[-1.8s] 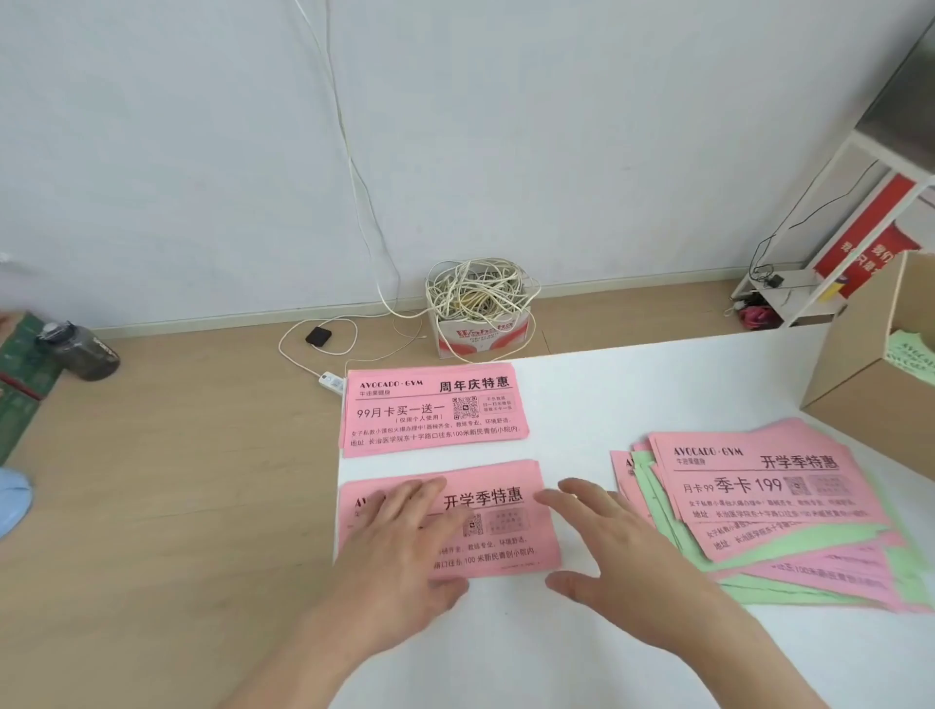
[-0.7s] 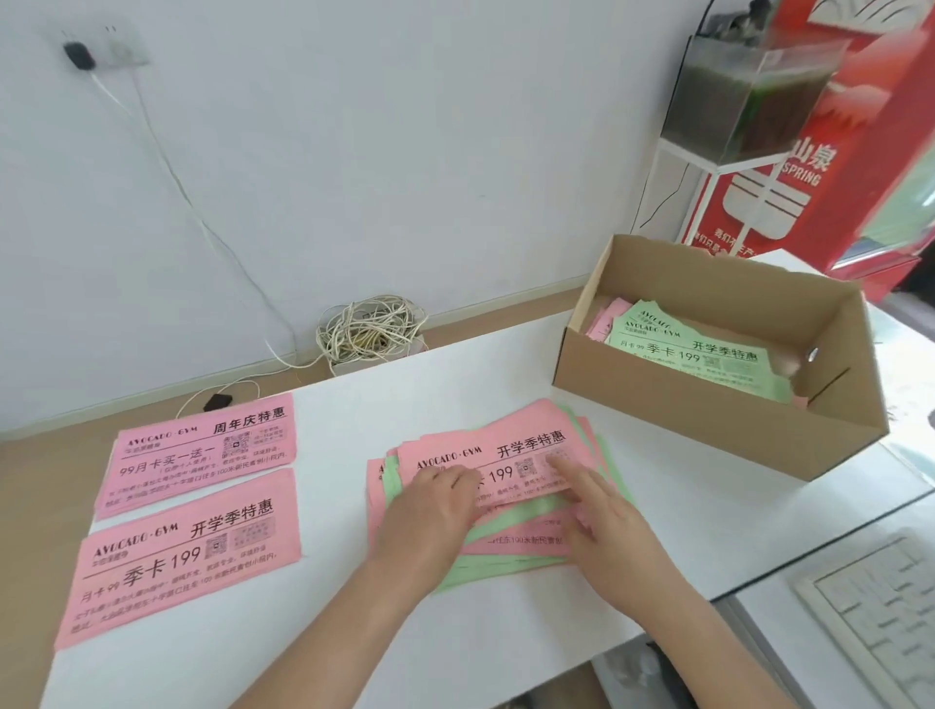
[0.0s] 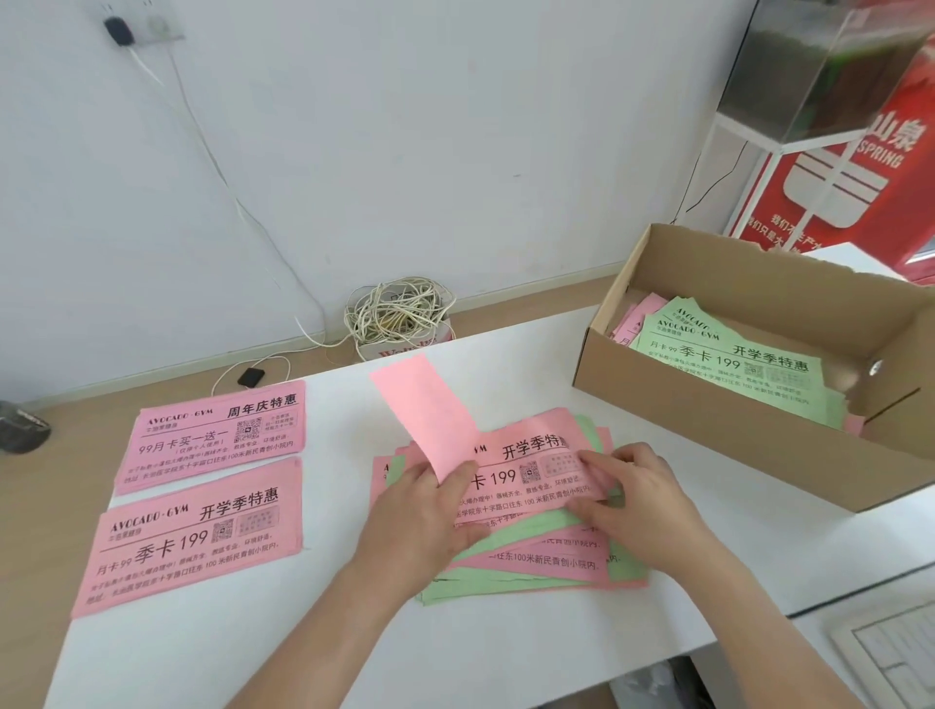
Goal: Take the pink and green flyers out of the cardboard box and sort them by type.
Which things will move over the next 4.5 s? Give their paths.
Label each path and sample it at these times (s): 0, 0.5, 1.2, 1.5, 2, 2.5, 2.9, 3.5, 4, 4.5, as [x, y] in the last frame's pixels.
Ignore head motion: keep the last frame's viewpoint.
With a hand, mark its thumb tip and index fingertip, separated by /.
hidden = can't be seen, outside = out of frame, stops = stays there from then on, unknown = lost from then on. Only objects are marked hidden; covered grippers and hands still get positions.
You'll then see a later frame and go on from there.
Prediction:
bunch of pink 199 flyers: [485, 468] [479, 447] [477, 460] [465, 442] [465, 457] [481, 466] [483, 458] [487, 428] [511, 482] [494, 478]
left hand: [484, 545]/[469, 479] [435, 471]/[456, 430] [489, 532]/[474, 480] [456, 481]/[461, 452] [467, 505]/[452, 468] [474, 522]/[448, 465] [432, 479]/[426, 417] [456, 479]/[436, 408] [489, 524]/[478, 516] [435, 494]/[376, 424]
right hand: [567, 494]/[579, 443] [562, 471]/[557, 451] [545, 496]/[561, 453] [533, 498]/[542, 430] [589, 462]/[574, 460] [593, 439]/[569, 427] [587, 435]/[565, 458] [567, 431]/[545, 435] [604, 394]/[585, 421] [583, 454]/[565, 448]

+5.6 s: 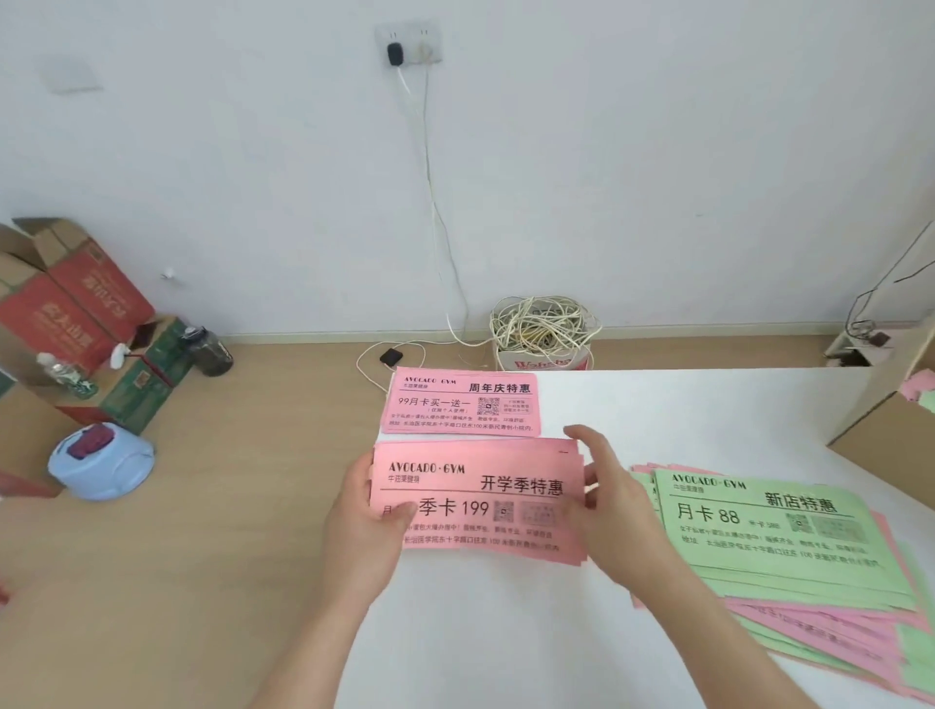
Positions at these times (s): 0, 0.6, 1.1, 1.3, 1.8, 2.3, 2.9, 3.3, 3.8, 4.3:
bunch of pink 199 flyers: [476, 498] [450, 505] [452, 499] stops
bunch of green 88 flyers: [774, 532] [774, 532] [774, 532] [774, 532] [774, 532] [774, 532] [800, 522] [777, 483] [806, 523] [806, 519]
left hand: [409, 501]/[393, 452] [417, 541]/[401, 468] [413, 534]/[431, 441] [417, 536]/[435, 442] [445, 515]/[456, 469] [743, 623]/[722, 553] [783, 564]/[743, 548] [746, 532]/[717, 525] [753, 555]/[726, 532] [744, 562]/[771, 531]
right hand: [576, 497]/[554, 431] [495, 547]/[507, 444] [502, 561]/[472, 447] [502, 552]/[473, 441] [556, 527]/[559, 450] [779, 636]/[795, 554] [934, 569]/outside [902, 572]/[874, 547] [925, 518]/outside outside/[897, 521]

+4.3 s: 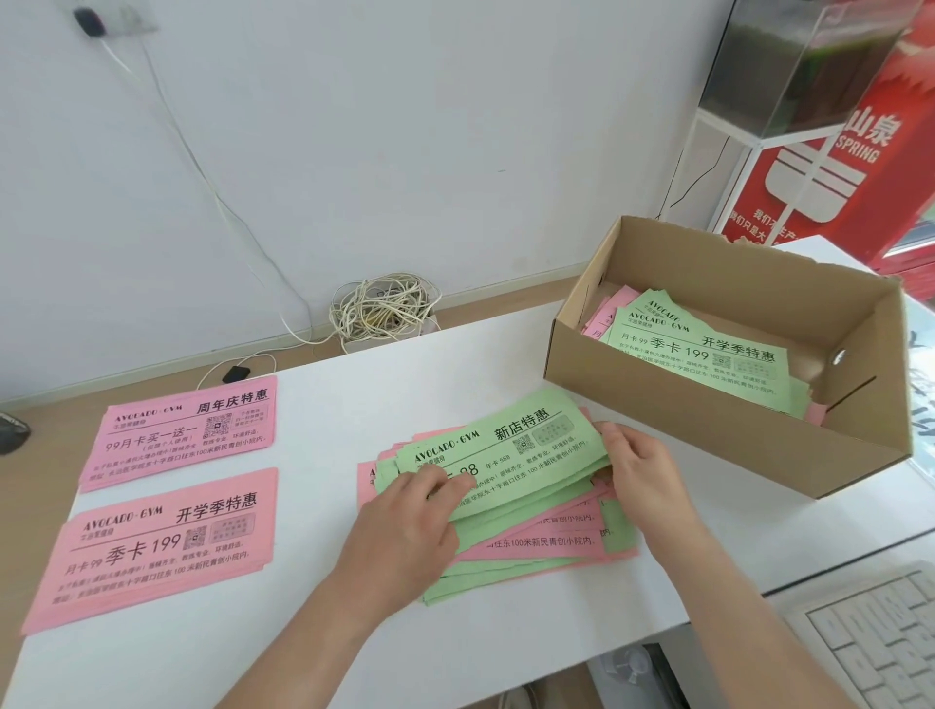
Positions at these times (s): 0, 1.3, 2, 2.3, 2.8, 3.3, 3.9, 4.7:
bunch of green 88 flyers: [500, 459] [478, 419] [479, 440] [477, 452] [497, 455] [457, 417] [393, 378] [376, 367]
left hand: [443, 520]/[468, 481] [449, 506]/[468, 466] [450, 460]/[442, 427] [427, 466]/[424, 415] [458, 503]/[469, 438] [388, 466]/[375, 427] [326, 414]/[324, 394] [367, 432]/[367, 401]
right hand: [602, 424]/[571, 437] [570, 478]/[568, 460] [559, 364]/[540, 390] [576, 426]/[547, 422] [582, 360]/[556, 408] [552, 390]/[535, 369] [475, 368]/[465, 354] [516, 345]/[503, 295]

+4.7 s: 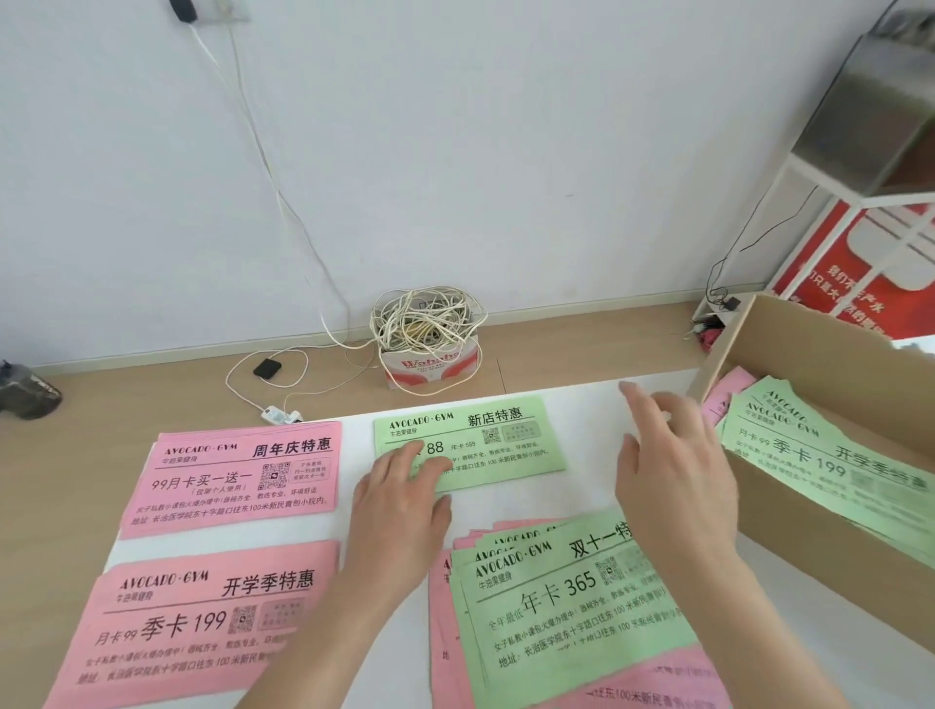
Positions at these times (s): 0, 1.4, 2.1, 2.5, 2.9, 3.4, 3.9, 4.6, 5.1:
bunch of green 365 flyers: [581, 599] [618, 582] [597, 592] [628, 594] [610, 575] [587, 575] [587, 590] [580, 554] [626, 554]
mixed pile of pink and green flyers: [584, 632] [584, 632] [584, 632] [584, 632] [584, 632] [584, 632] [584, 632] [584, 632] [681, 646]
left hand: [443, 510]/[446, 474] [658, 674]/[617, 565] [571, 582]/[571, 559] [659, 677]/[648, 566] [581, 630]/[620, 600] [646, 693]/[602, 580] [563, 623]/[575, 550] [554, 622]/[562, 549] [602, 623]/[621, 625]
right hand: [642, 447]/[633, 386] [767, 625]/[725, 568] [766, 562]/[726, 617] [747, 558]/[703, 625] [714, 645]/[708, 604] [661, 703]/[643, 599] [712, 659]/[704, 582] [653, 680]/[662, 593] outside/[656, 607]

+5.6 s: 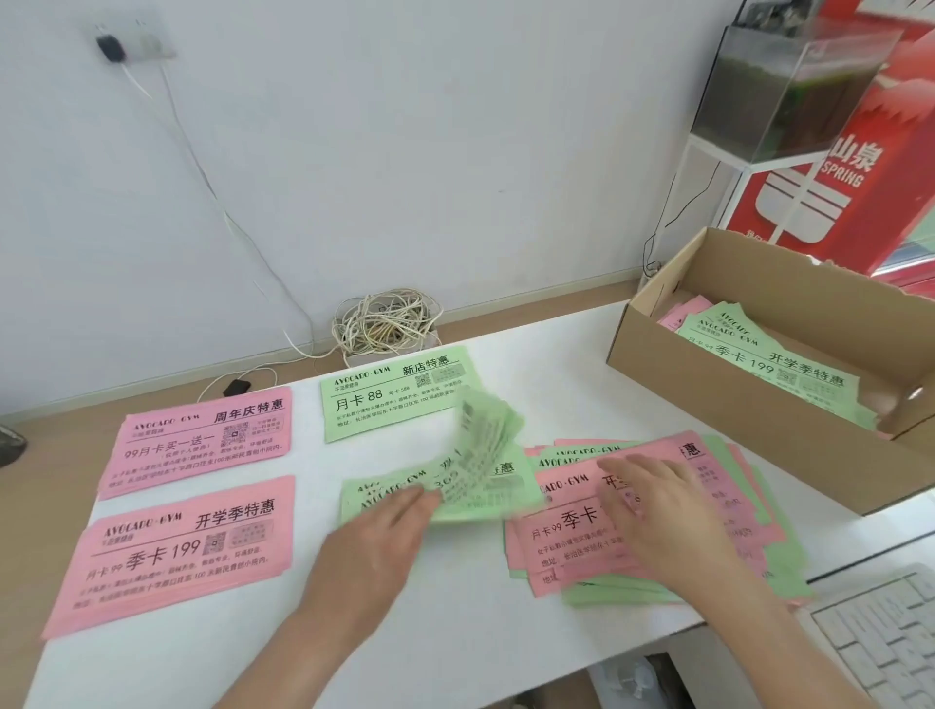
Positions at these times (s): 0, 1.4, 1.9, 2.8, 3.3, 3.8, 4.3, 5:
bunch of green 365 flyers: [453, 475] [424, 457] [420, 461] [424, 478] [417, 484] stops
bunch of pink 199 flyers: [628, 504] [648, 506] [648, 506] [648, 506] [648, 506] [648, 506] [664, 501] [637, 491]
open cardboard box: [789, 367] [789, 367] [789, 367] [789, 367] [789, 367] [793, 326] [786, 325] [786, 325]
left hand: [406, 530]/[432, 491] [365, 489]/[340, 456] [355, 479]/[337, 446] [411, 510]/[415, 456] [643, 579]/[636, 462] [657, 549]/[647, 484] [635, 524]/[603, 507] [663, 524]/[607, 507]
right hand: [600, 486]/[595, 458] [502, 448]/[508, 367] [507, 430]/[483, 379] [534, 543]/[531, 476] [770, 475]/[816, 397] [825, 386]/[811, 381] [774, 471]/[778, 456] [787, 504]/[771, 483]

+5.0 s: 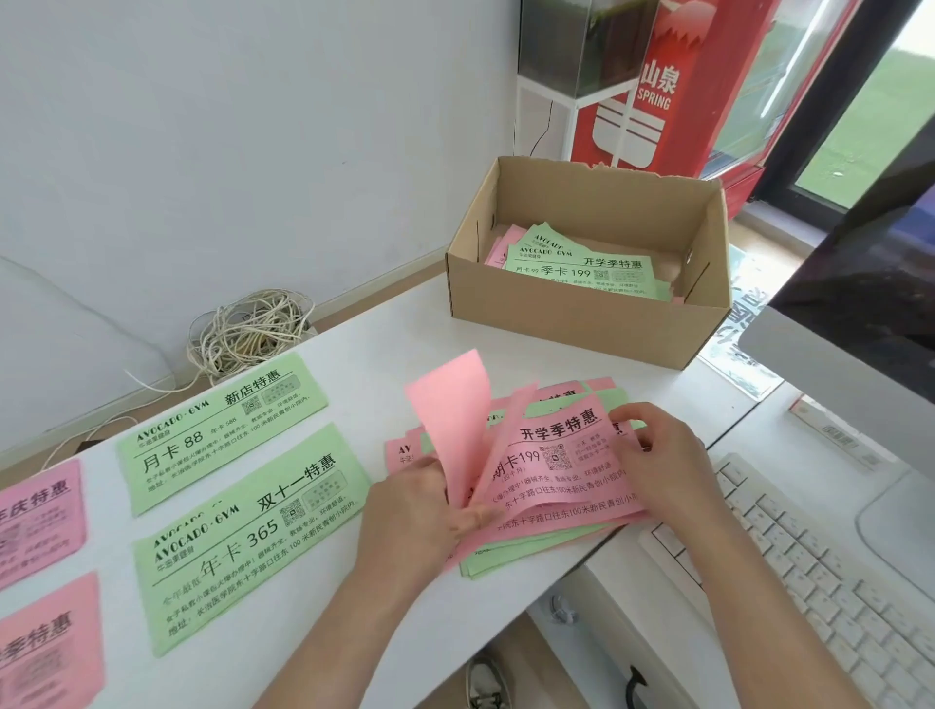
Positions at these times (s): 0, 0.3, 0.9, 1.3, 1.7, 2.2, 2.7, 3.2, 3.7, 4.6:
bunch of pink 199 flyers: [504, 456] [534, 467] [519, 452] [517, 452] [436, 397] [528, 474] [519, 473] [231, 579] outside outside
left hand: [510, 496]/[455, 495] [523, 529]/[462, 500] [467, 472]/[472, 421] [509, 543]/[496, 457] [433, 472]/[423, 407] [476, 517]/[493, 460] [455, 506]/[440, 437] [148, 660]/[156, 589] outside outside
right hand: [621, 435]/[604, 420] [620, 413]/[593, 435] [582, 413]/[578, 438] [615, 427]/[607, 395] [567, 448]/[561, 417] [614, 358]/[590, 387] [608, 433]/[574, 392] [362, 502]/[320, 470] outside outside/[36, 687]

